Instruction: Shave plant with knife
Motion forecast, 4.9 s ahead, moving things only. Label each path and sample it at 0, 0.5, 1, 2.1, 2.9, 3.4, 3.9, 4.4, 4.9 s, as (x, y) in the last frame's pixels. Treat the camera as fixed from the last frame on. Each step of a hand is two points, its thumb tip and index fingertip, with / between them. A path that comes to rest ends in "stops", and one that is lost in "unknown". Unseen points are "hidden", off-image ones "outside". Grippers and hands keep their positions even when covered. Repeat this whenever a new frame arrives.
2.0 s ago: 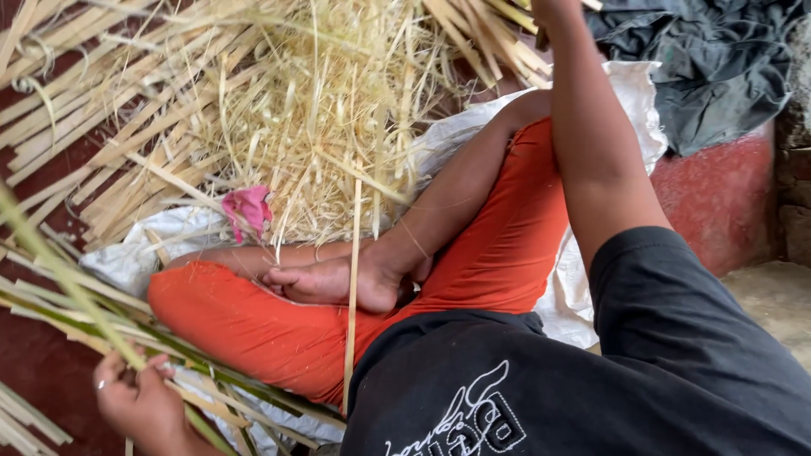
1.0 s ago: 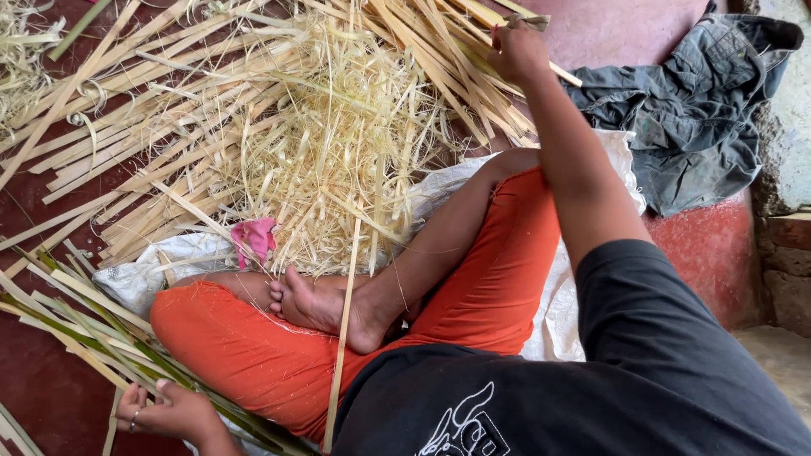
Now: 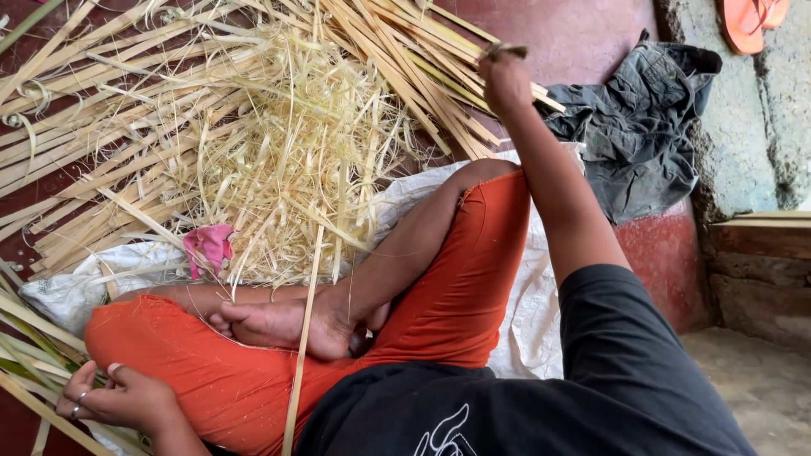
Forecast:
knife with wooden handle: (507, 52) (515, 33) (637, 39) (292, 279) (285, 284) (286, 291) (298, 226) (283, 261) (288, 240)
long yellow-green bamboo strip: (51, 415) (38, 396) hidden (249, 233) (255, 245) (261, 262) (274, 285) (254, 278) (262, 284)
left hand: (111, 377)/(92, 366) (109, 371)/(98, 358) (147, 356)/(133, 342) (255, 291)/(265, 285) (253, 295)/(260, 293) (255, 321)/(264, 318) (260, 358)/(268, 364) (252, 320)/(260, 325) (262, 333)/(267, 329)
right hand: (492, 64)/(487, 68) (494, 65)/(498, 71) (608, 4)/(619, 32) (266, 268)/(245, 258) (258, 275)/(237, 270) (261, 276)/(246, 273) (280, 207)/(259, 202) (256, 251)/(239, 247) (265, 226)/(241, 220)

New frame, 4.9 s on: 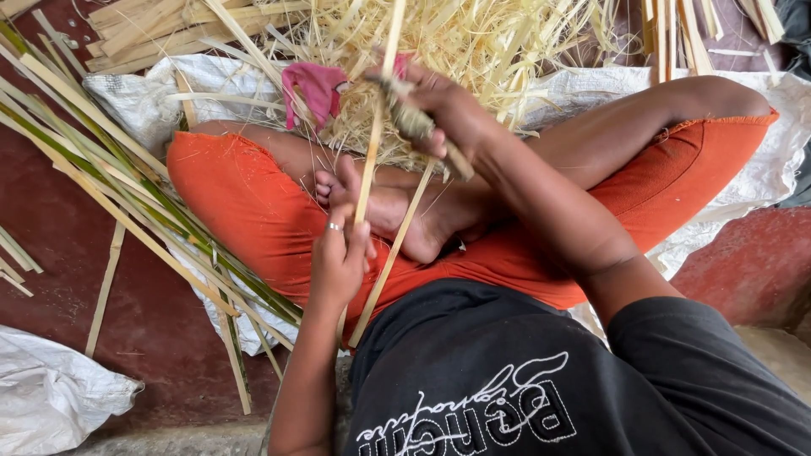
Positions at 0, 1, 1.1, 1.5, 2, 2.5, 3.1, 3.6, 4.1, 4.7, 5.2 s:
knife with wooden handle: (423, 123) (528, 41) (540, 31) (408, 178) (420, 123) (414, 117) (441, 83) (412, 146) (412, 157) (410, 160) (553, 22)
long yellow-green bamboo strip: (370, 165) (367, 201) (343, 201) (338, 184) (370, 186) (364, 174) (375, 190) (353, 152) (358, 108) (362, 135) (384, 177)
left hand: (364, 223)/(366, 217) (357, 253)/(358, 255) (350, 248)/(348, 250) (336, 194)/(361, 200) (367, 203)/(375, 203) (361, 203)/(366, 202) (370, 224)/(375, 224) (347, 175)/(366, 165) (352, 163)/(361, 164) (357, 187)/(369, 192) (368, 222)/(375, 215)

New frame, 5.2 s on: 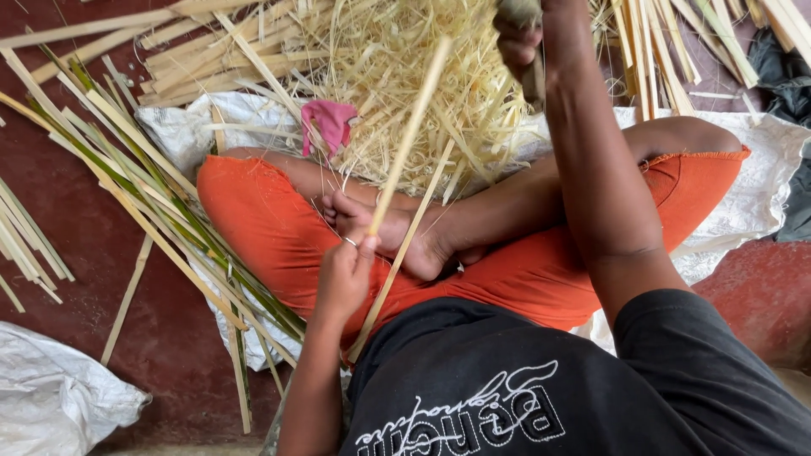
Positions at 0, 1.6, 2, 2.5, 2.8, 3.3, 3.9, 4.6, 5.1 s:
knife with wooden handle: (532, 66) hidden (344, 18) (449, 151) (522, 243) (641, 265) (312, 122) (517, 123) (760, 125)
long yellow-green bamboo strip: (387, 196) (235, 170) (207, 152) (189, 121) (162, 88) (176, 82) (104, 303) (226, 109) (262, 107)
pile of bamboo shavings: (431, 82) (342, 121) (375, 141) stops
left hand: (370, 236)/(377, 231) (271, 192)/(228, 173) (243, 159)/(211, 160) (240, 147)/(202, 140) (220, 127)/(160, 109) (234, 122)/(192, 117) (226, 79)/(225, 129) (229, 119)/(235, 131) (261, 128)/(275, 105)
right hand: outside/(513, 1) (341, 39)/outside (312, 106)/(293, 27) (341, 219)/(348, 141) (493, 230)/(495, 179) (655, 243)/(639, 195) (267, 88)/(252, 67) unknown

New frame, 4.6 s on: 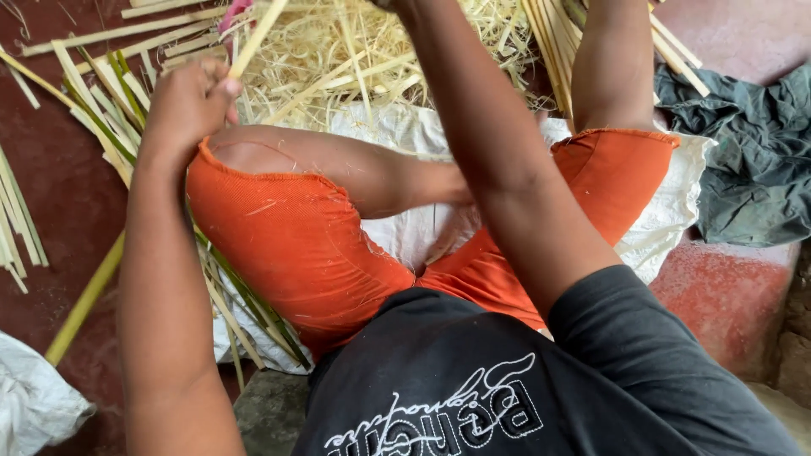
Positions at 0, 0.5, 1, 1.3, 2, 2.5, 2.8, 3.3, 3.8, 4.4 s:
knife with wooden handle: (452, 61) (607, 39) (369, 159) (343, 132) (340, 138) (366, 114) (360, 127) (369, 130) (398, 98) (393, 100)
long yellow-green bamboo strip: (234, 76) (263, 70) (319, 100) (299, 127) (312, 98) (326, 135) (327, 144) (331, 129) (344, 144) (343, 142)
left hand: (235, 85)/(239, 96) (260, 86)/(274, 72) (312, 117)/(318, 106) (298, 125)/(294, 121) (302, 128)/(309, 131) (321, 157)/(324, 163) (329, 141)/(336, 149) (328, 137)/(337, 150) (336, 164)/(344, 170) (336, 154)/(345, 165)

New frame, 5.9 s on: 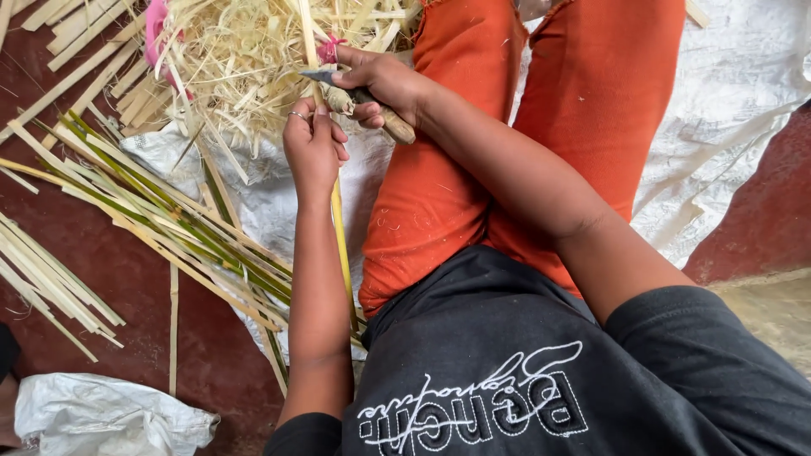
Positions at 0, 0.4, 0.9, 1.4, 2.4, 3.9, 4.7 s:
knife with wooden handle: (360, 100) (361, 109) (365, 116) (365, 124) (372, 99) (435, 47) (388, 114)
long yellow-green bamboo strip: (324, 133) (317, 107) (314, 115) (323, 120) (332, 143) (341, 114) (338, 94)
left hand: (319, 106)/(331, 114) (315, 102)/(331, 109) (315, 109)/(327, 116) (320, 117)/(335, 114) (333, 158)/(346, 164) (339, 122)/(354, 123) (337, 94)/(351, 92)
right hand: (333, 82)/(313, 63) (334, 94)/(302, 75) (338, 104)/(310, 83) (338, 110)/(317, 100) (344, 77)/(325, 65) outside (363, 101)/(334, 73)

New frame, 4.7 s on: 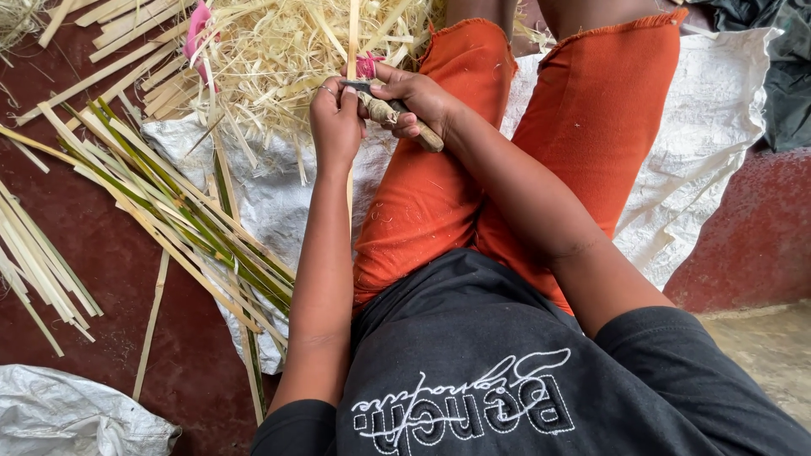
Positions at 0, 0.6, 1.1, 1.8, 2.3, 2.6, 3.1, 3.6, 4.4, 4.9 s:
knife with wooden handle: (393, 110) (396, 116) (395, 105) (392, 124) (395, 113) (393, 121) (398, 105) (423, 99) (394, 137) (388, 164)
long yellow-green bamboo strip: (351, 89) (354, 93) (351, 115) (353, 99) (354, 135) (356, 120) (346, 174) (285, 164) (371, 91) (355, 120)
left hand: (349, 89)/(362, 88) (347, 102)/(355, 110) (345, 126)/(354, 130) (346, 119)/(353, 120) (347, 155)/(358, 160) (351, 133)/(361, 140) (339, 190)/(347, 201) (283, 196)/(292, 198) (358, 120)/(367, 121) (349, 155)/(357, 157)
right hand: (372, 95)/(350, 70) (375, 100)/(351, 81) (374, 78)/(355, 64) (372, 103)/(341, 88) (375, 87)/(351, 71) (373, 100)/(347, 78) (384, 78)/(361, 61) (405, 55)/(405, 66) (375, 111)/(354, 87) (364, 141)/(350, 135)

